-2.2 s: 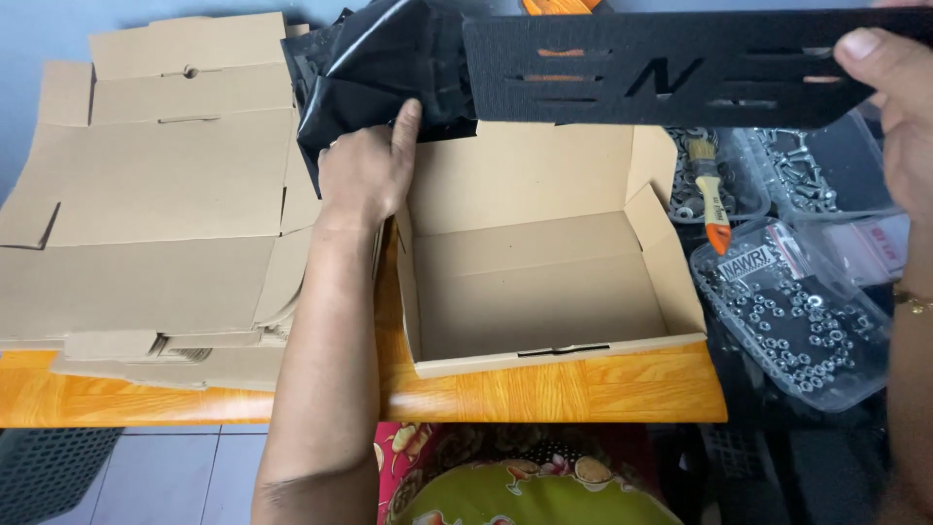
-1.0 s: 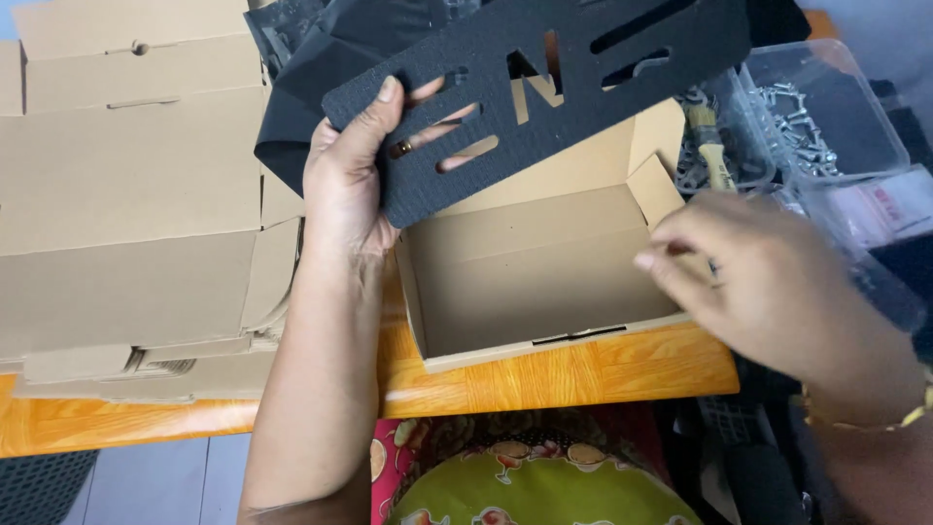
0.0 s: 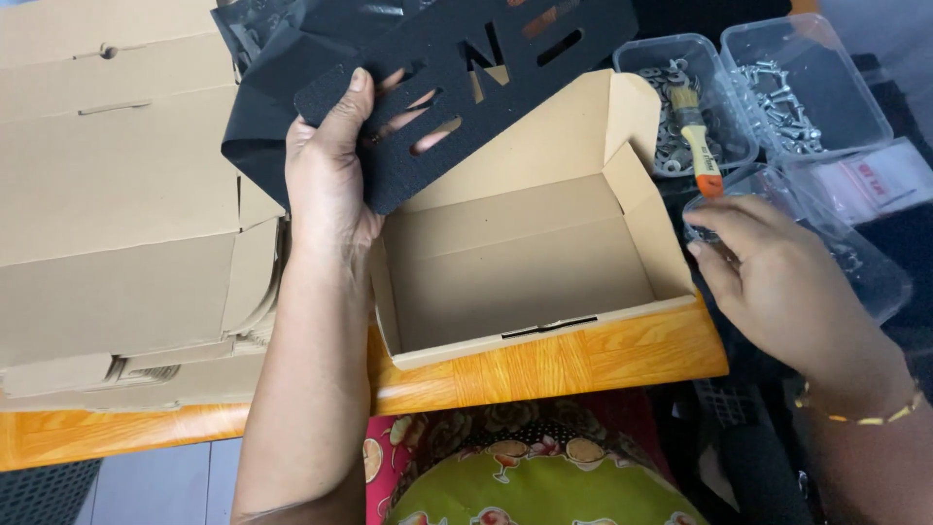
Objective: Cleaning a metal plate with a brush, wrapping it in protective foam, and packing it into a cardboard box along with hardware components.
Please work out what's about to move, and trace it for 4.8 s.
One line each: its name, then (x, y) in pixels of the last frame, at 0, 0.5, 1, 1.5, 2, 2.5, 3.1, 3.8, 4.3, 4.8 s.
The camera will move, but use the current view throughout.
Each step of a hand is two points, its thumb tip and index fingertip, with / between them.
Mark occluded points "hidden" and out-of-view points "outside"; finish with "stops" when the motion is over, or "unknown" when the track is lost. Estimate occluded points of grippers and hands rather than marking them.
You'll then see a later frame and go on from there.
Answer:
black metal plate with N cutout: (481, 73) (478, 74) (483, 78) (481, 79) (484, 86) (487, 91) stops
open cardboard box: (522, 241) (522, 241) (526, 239) (520, 240) (524, 236) (536, 230) (553, 220) (537, 240) (528, 244) (528, 245)
left hand: (367, 76)/(378, 73) (368, 74)/(383, 78) (378, 77)/(387, 73) (379, 78)/(391, 75) (385, 84)/(396, 77) (393, 87)/(405, 81) (390, 87)/(398, 75) (394, 87)/(409, 86) stops
right hand: (701, 249)/(688, 216) (679, 220)/(669, 168) (663, 174)/(670, 136) (643, 150)/(663, 172) (647, 146)/(631, 167) (659, 146)/(656, 150) (688, 131)/(685, 136) (643, 185)/(652, 173) (617, 217)/(612, 180) (609, 222)/(621, 183)

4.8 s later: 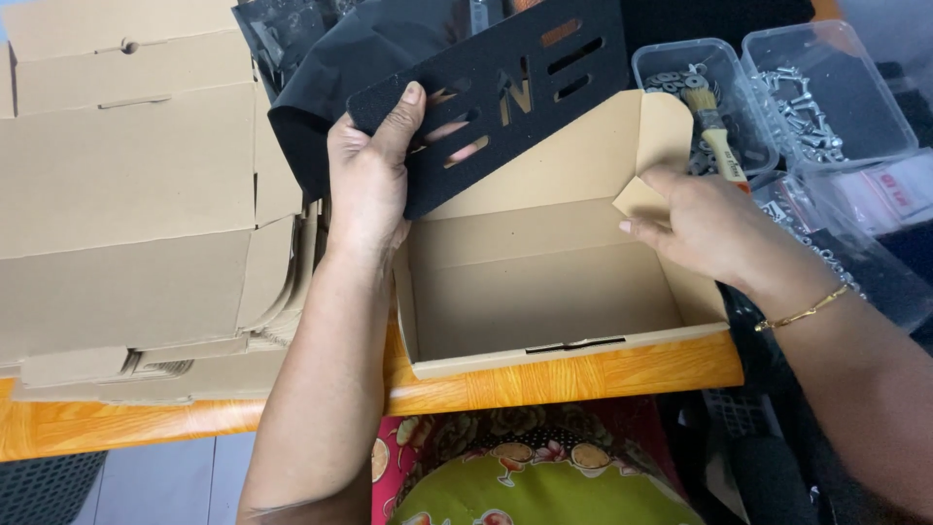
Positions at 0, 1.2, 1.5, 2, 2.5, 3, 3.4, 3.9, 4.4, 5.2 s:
black metal plate with N cutout: (510, 96) (517, 103) (522, 106) (522, 109) (475, 87) (481, 126) (465, 108) (490, 122) (501, 126) (461, 63)
open cardboard box: (545, 248) (536, 249) (539, 249) (539, 251) (523, 255) (514, 258) stops
paintbrush with orange-tipped handle: (716, 140) (716, 140) (716, 140) (716, 140) (716, 140) (716, 140) (716, 140) (715, 122) (676, 117) (560, 103)
left hand: (421, 89)/(435, 90) (436, 94)/(452, 92) (440, 97)/(457, 93) (439, 97)/(455, 94) (380, 79)/(388, 68) (376, 98)/(376, 82) (348, 89)/(349, 78) (377, 97)/(390, 94) (394, 96)/(417, 93) (349, 67)/(354, 60)
right hand: (624, 226)/(637, 187) (625, 238)/(618, 205) (610, 235)/(613, 188) (629, 224)/(643, 239) (613, 226)/(655, 248) (730, 176)/(741, 197) (693, 191)/(686, 211) (700, 186)/(724, 171) unknown

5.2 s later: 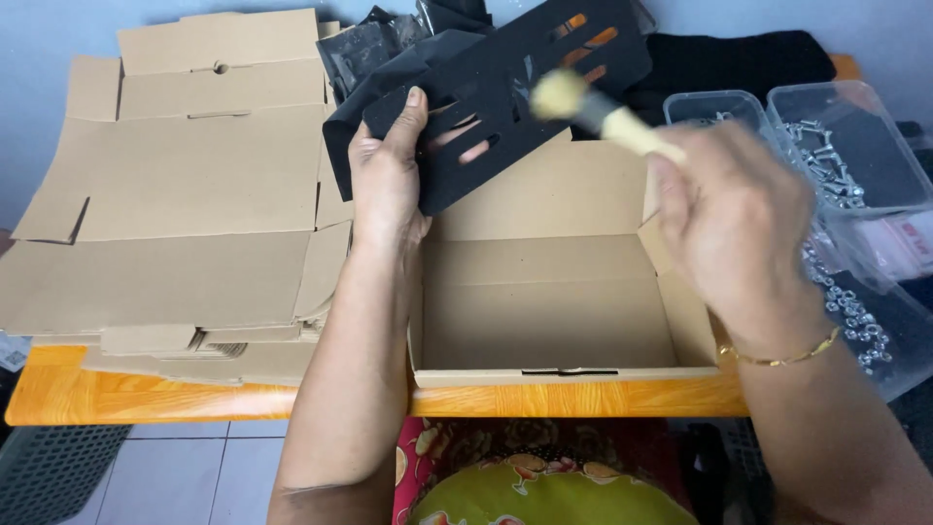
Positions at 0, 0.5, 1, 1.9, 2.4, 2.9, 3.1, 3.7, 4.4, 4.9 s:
black metal plate with N cutout: (518, 95) (532, 122) (559, 158) (563, 153) (561, 129) (539, 114) (545, 124) (548, 126) (533, 112) (533, 113)
paintbrush with orange-tipped handle: (620, 125) (710, 92) (711, 97) (634, 123) (604, 154) (703, 94) (632, 134) (694, 102) (617, 143) (707, 107)
left hand: (422, 92)/(425, 88) (443, 102)/(447, 99) (475, 120)/(477, 126) (443, 92)/(476, 108) (431, 87)/(469, 105) (401, 80)/(437, 81) (411, 81)/(448, 91) (416, 83)/(451, 96) (399, 78)/(437, 81) (398, 78)/(430, 80)
right hand: (667, 161)/(659, 149) (728, 124)/(724, 114) (736, 130)/(738, 119) (661, 159)/(661, 148) (634, 192)/(626, 171) (720, 144)/(724, 122) (679, 163)/(679, 145) (720, 144)/(723, 124) (645, 183)/(644, 154) (723, 149)/(728, 126)

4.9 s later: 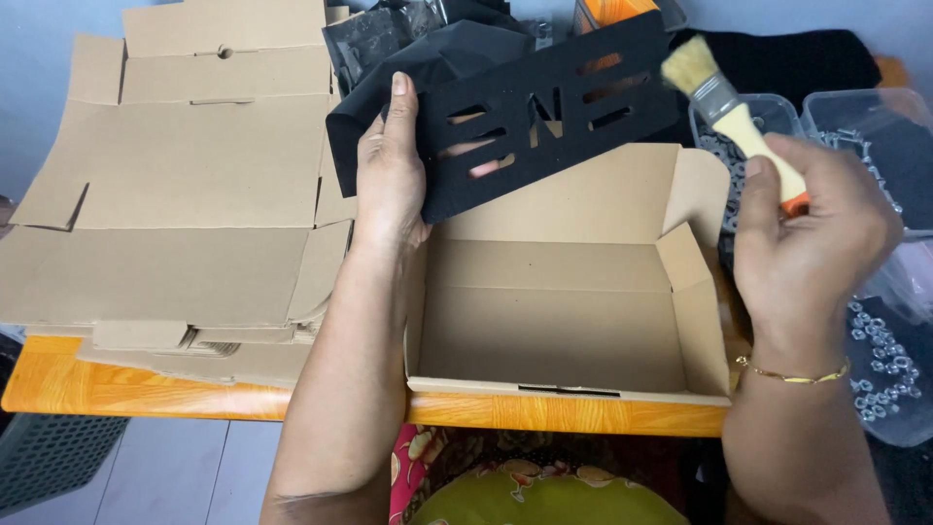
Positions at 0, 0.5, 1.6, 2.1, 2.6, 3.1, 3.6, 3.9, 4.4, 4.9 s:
black metal plate with N cutout: (544, 118) (539, 115) (569, 136) (572, 149) (552, 125) (546, 130) (565, 142) (586, 173) (523, 103) (531, 102)
paintbrush with orange-tipped handle: (735, 124) (725, 122) (587, 166) (705, 120) (734, 118) (695, 130) (666, 128) (564, 203) (768, 125) (727, 127)
left hand: (399, 77)/(436, 78) (391, 75)/(430, 82) (431, 86)/(473, 101) (439, 88)/(477, 112) (398, 73)/(447, 90) (398, 75)/(439, 89) (413, 78)/(457, 93) (459, 93)/(505, 125) (354, 66)/(427, 69) (360, 66)/(430, 69)
right hand: (749, 166)/(756, 142) (749, 165)/(758, 142) (642, 202)/(636, 172) (730, 174)/(738, 147) (769, 161)/(777, 141) (742, 170)/(750, 154) (710, 171)/(713, 150) (626, 228)/(614, 198) (806, 162)/(807, 142) (772, 157)/(772, 142)

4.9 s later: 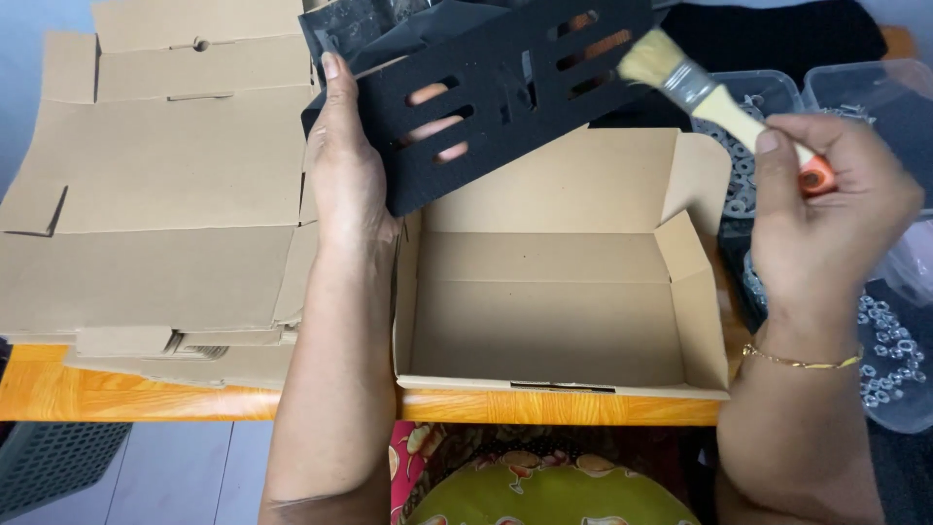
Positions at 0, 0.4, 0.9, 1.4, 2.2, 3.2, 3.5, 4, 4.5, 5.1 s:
black metal plate with N cutout: (513, 89) (511, 79) (521, 89) (542, 155) (561, 246) (554, 305) (537, 309) (530, 310) (529, 324) (530, 326)
paintbrush with orange-tipped handle: (720, 108) (746, 93) (769, 83) (844, 244) (723, 311) stops
left hand: (328, 57)/(406, 57) (317, 62)/(401, 62) (324, 60)/(409, 61) (359, 68)/(412, 92) (433, 132)/(457, 130) (450, 262)/(432, 222) (486, 284)/(482, 256) (505, 284)/(488, 250) (510, 299)/(464, 281) (502, 291)/(475, 285)
right hand: (768, 138)/(768, 122) (791, 119)/(787, 108) (818, 114)/(811, 98) (915, 278)/(898, 262) (750, 347)/(774, 301) (621, 365)/(591, 259) (599, 362)/(578, 274) (586, 365)/(574, 284) (588, 366)/(577, 300) (593, 321)/(579, 292)

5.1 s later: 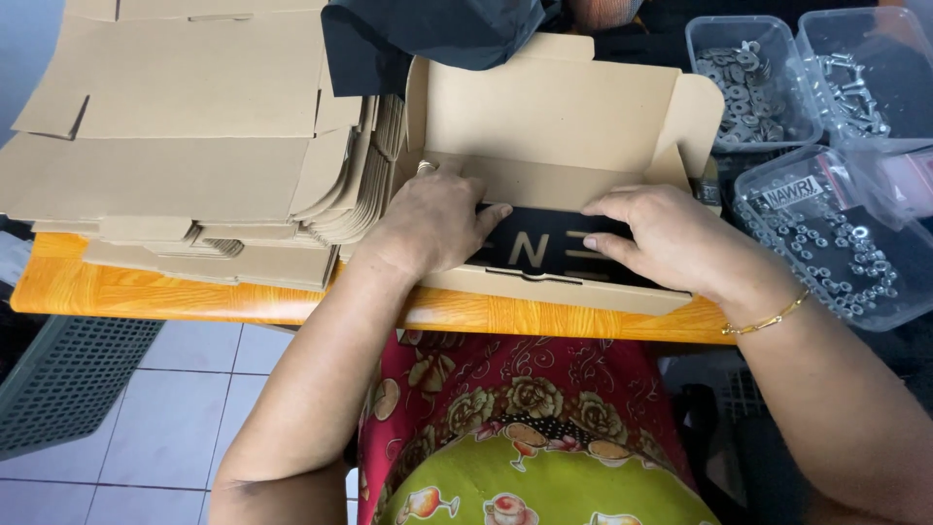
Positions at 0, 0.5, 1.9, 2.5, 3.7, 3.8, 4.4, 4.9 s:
left hand: (505, 211)/(478, 212) (525, 198)/(474, 225) (533, 55)/(497, 84) (493, 54)/(479, 74) (506, 86)/(499, 94) (509, 91)/(498, 96) (513, 106)/(502, 105) (516, 112)/(500, 114)
right hand: (590, 237)/(578, 215) (591, 235)/(578, 216) (682, 150)/(675, 148) (691, 150)/(674, 142) (661, 5)/outside (662, 11)/outside outside/(701, 11) outside/(706, 2)

